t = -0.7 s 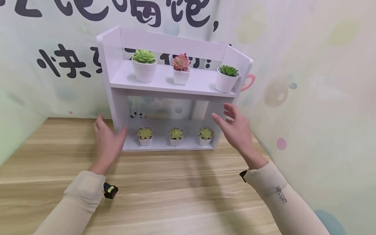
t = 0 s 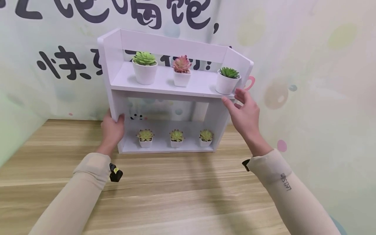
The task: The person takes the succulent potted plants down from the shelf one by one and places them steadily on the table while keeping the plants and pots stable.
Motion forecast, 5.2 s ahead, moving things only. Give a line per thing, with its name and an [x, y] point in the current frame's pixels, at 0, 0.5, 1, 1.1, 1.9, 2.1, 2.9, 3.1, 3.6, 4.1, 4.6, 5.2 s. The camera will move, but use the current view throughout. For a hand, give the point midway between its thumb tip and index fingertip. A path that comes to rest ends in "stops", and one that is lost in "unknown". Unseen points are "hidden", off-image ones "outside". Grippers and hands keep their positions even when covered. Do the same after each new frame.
dark green succulent in round white pot: [227, 81] [227, 81] [228, 80] [227, 80] [226, 79] [225, 79] [225, 78] [225, 78] [224, 80] [221, 86] [219, 95] [216, 108]
right hand: [228, 94] [231, 87] [229, 82] [228, 82] [224, 78] [223, 78] [224, 77] [223, 77] [224, 78] [221, 84] [218, 92] [214, 106]

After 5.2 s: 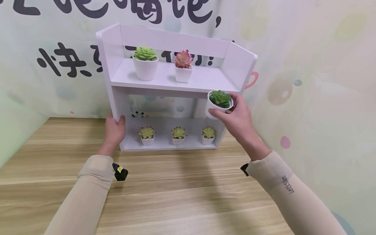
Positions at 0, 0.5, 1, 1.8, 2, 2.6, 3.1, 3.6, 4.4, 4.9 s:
dark green succulent in round white pot: [219, 104] [214, 116] [211, 125] [206, 138] [205, 140] [202, 146] [201, 150] [200, 152] stops
right hand: [217, 103] [212, 115] [210, 124] [204, 137] [203, 139] [200, 145] [200, 148] [199, 151] stops

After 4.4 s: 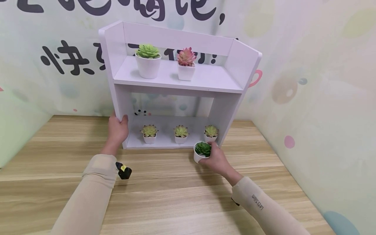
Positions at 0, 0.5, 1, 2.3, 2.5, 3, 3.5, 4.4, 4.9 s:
left hand: [124, 111] [124, 112] [124, 112] [125, 106] [124, 100] stops
right hand: [203, 152] [203, 152] [203, 148] [197, 128] [197, 122] [197, 105] [194, 83] [191, 70] [186, 66]

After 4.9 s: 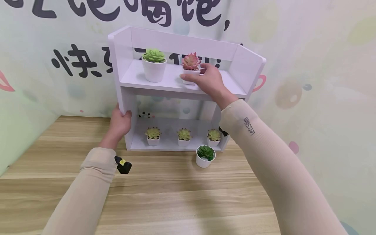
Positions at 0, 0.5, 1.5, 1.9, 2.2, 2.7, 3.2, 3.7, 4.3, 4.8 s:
pink succulent in square white pot: [191, 69] [191, 69] [192, 68] [192, 69] [195, 69] [197, 73] [197, 83] [198, 97] [196, 111] [194, 122]
right hand: [191, 70] [189, 71] [189, 70] [190, 71] [192, 71] [192, 75] [192, 89] [193, 103] [190, 116] [188, 123]

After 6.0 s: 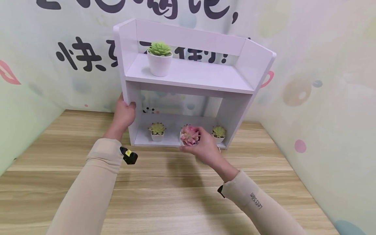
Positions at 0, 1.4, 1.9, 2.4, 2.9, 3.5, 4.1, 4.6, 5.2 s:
pink succulent in square white pot: [190, 138] [184, 152] stops
right hand: [185, 140] [180, 154] [179, 155] [180, 157] [181, 154] [182, 139] [177, 115] [178, 80] [174, 64]

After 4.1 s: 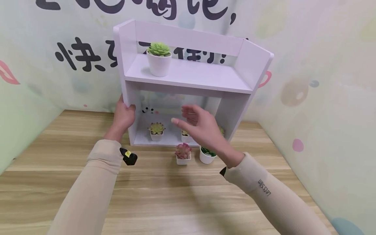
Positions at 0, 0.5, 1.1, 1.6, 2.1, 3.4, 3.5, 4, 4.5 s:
light green succulent in round white pot: [159, 59] [159, 59] [159, 59] [159, 59] [159, 59] [167, 62] [170, 62] [174, 72] [174, 90]
right hand: [177, 115] [178, 80] [174, 64] [165, 60] [157, 61] [167, 62] [170, 62] [173, 72] [173, 90]

